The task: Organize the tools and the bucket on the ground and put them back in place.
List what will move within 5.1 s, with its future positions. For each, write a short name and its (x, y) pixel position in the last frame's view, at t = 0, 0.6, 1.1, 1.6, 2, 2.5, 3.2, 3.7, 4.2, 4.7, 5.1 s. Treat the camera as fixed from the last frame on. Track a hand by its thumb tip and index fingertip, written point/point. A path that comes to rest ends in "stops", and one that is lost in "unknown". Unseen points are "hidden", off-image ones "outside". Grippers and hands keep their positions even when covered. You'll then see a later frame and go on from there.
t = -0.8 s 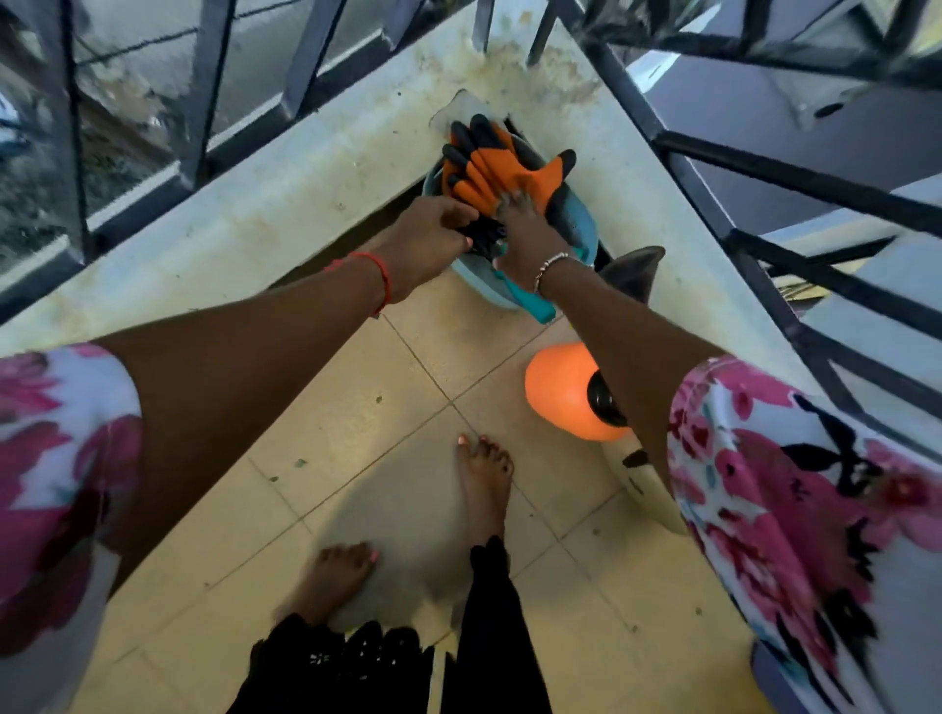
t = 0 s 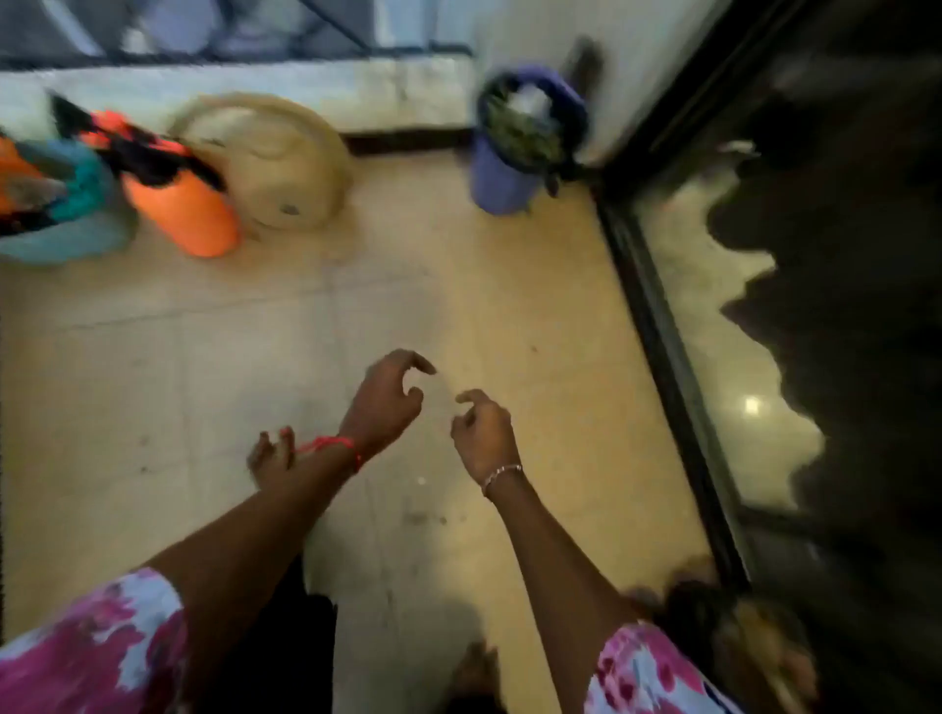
small black plastic pot with slotted base: hidden (670, 655) (670, 655) (665, 649) (651, 644) (452, 455) outside (5, 303) outside stops
left hand: (409, 391)/(430, 371) (684, 695)/(694, 679) (663, 698)/(640, 657) (634, 641)/(625, 636) (617, 651)/(606, 637) (409, 460)/(401, 436) outside outside outside outside unknown
right hand: (460, 421)/(452, 405) outside outside (648, 712)/(641, 711) (652, 674)/(649, 674) (481, 468)/(488, 466) (48, 377)/(73, 374) (31, 304)/(43, 299) (31, 297)/(39, 303) outside unknown

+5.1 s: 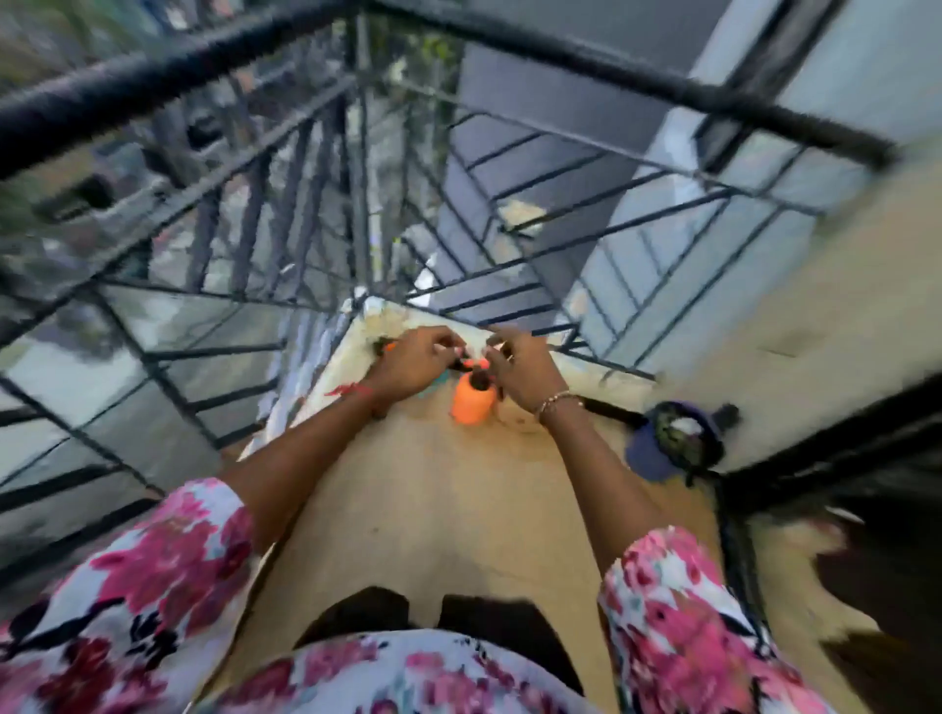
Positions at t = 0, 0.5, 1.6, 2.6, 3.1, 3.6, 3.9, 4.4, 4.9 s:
small black plastic pot with slotted base: outside outside outside outside outside outside outside outside (362, 475)
left hand: (452, 353)/(459, 354) (825, 579)/(826, 575) outside outside outside outside outside outside (368, 506)/(361, 520)
right hand: (489, 352)/(489, 353) (873, 640)/(853, 641) outside outside outside outside outside (441, 710)/outside (386, 461)/(370, 456)

